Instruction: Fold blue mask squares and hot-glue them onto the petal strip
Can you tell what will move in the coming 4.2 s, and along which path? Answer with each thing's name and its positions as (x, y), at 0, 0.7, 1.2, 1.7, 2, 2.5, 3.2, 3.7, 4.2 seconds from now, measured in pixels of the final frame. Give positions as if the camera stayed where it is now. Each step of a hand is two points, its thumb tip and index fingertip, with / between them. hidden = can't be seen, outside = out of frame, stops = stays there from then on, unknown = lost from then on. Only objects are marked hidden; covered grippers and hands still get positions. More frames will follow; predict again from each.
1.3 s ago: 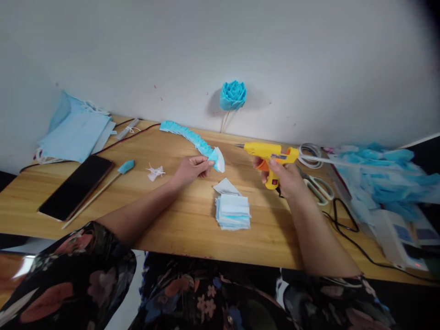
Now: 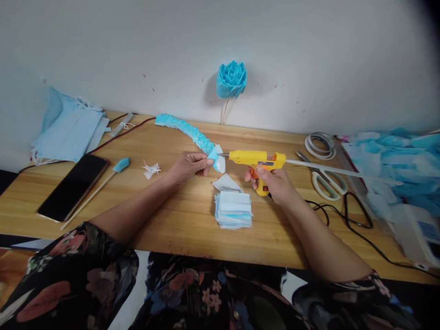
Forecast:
yellow hot glue gun: (258, 161) (258, 162) (257, 162) (257, 165) (267, 158) (260, 162) stops
right hand: (255, 167)/(247, 173) (253, 167)/(250, 178) (251, 167)/(251, 180) (247, 173)/(248, 180) (261, 164)/(253, 168) (254, 168)/(251, 178) (252, 169)/(252, 180) (250, 170)/(252, 178) (254, 166)/(250, 174)

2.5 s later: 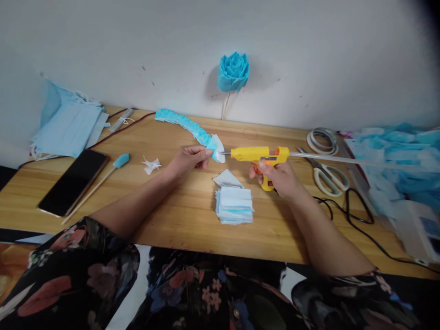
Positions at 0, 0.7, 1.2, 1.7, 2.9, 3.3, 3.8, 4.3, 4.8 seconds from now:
yellow hot glue gun: (262, 157) (261, 158) (261, 158) (262, 155) (260, 157) (252, 164) (270, 152) (267, 154) (261, 160)
right hand: (257, 163)/(252, 174) (254, 164)/(253, 176) (252, 165)/(254, 174) (256, 160)/(251, 170) (249, 164)/(253, 176) (242, 172)/(239, 158) (258, 158)/(254, 164) (257, 161)/(252, 167) (248, 168)/(246, 171)

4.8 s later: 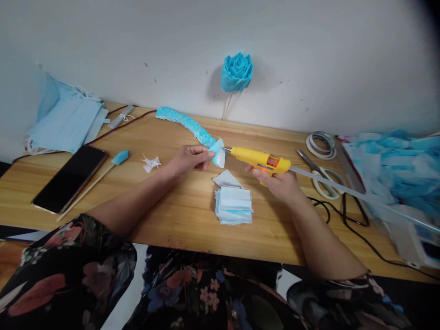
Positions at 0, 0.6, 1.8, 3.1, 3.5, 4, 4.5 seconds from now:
yellow hot glue gun: (262, 161) (298, 135) (281, 149) stops
right hand: (249, 169)/(246, 171) (292, 134)/(279, 141) (304, 170)/(300, 161) (350, 158)/(346, 147) (259, 164)/(247, 154) (252, 155)/(239, 143) (248, 148)/(237, 140)

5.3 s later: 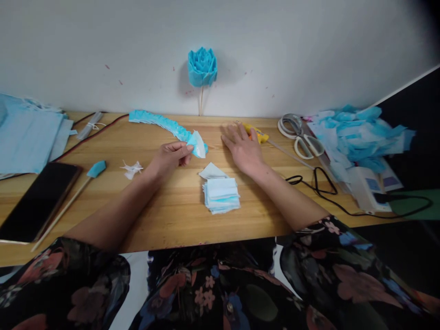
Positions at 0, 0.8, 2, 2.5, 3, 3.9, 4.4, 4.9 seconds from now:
right hand: (232, 145)/(223, 137) (236, 139)/(227, 138) (323, 234)/(329, 245) unknown

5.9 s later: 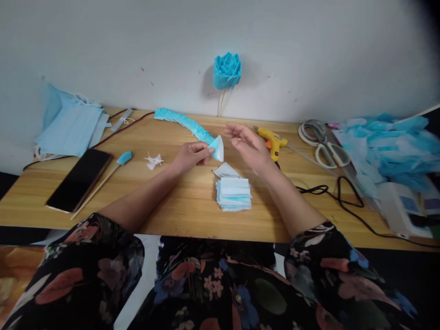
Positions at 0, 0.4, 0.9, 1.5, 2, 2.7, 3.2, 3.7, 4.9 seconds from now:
right hand: (230, 141)/(223, 127) (222, 152)/(215, 145) (217, 154)/(214, 157) (219, 149)/(219, 151) (220, 150)/(219, 150) (218, 151)/(221, 139) (219, 150)/(220, 127) (218, 150)/(221, 124) (219, 149)/(223, 150)

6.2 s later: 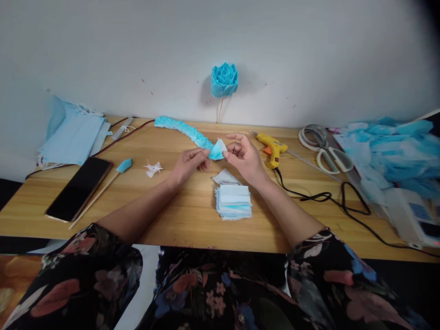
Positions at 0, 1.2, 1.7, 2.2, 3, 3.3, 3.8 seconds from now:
left hand: (212, 151)/(208, 165) (216, 159)/(208, 164) (221, 164)/(210, 167) (222, 163)/(216, 165) (216, 159)/(213, 161) (217, 159)/(212, 162) (215, 152)/(211, 162)
right hand: (220, 154)/(225, 138) (224, 149)/(219, 142) (215, 154)/(216, 156) (217, 152)/(219, 154) (225, 147)/(220, 138) (218, 160)/(214, 143) (221, 159)/(216, 144)

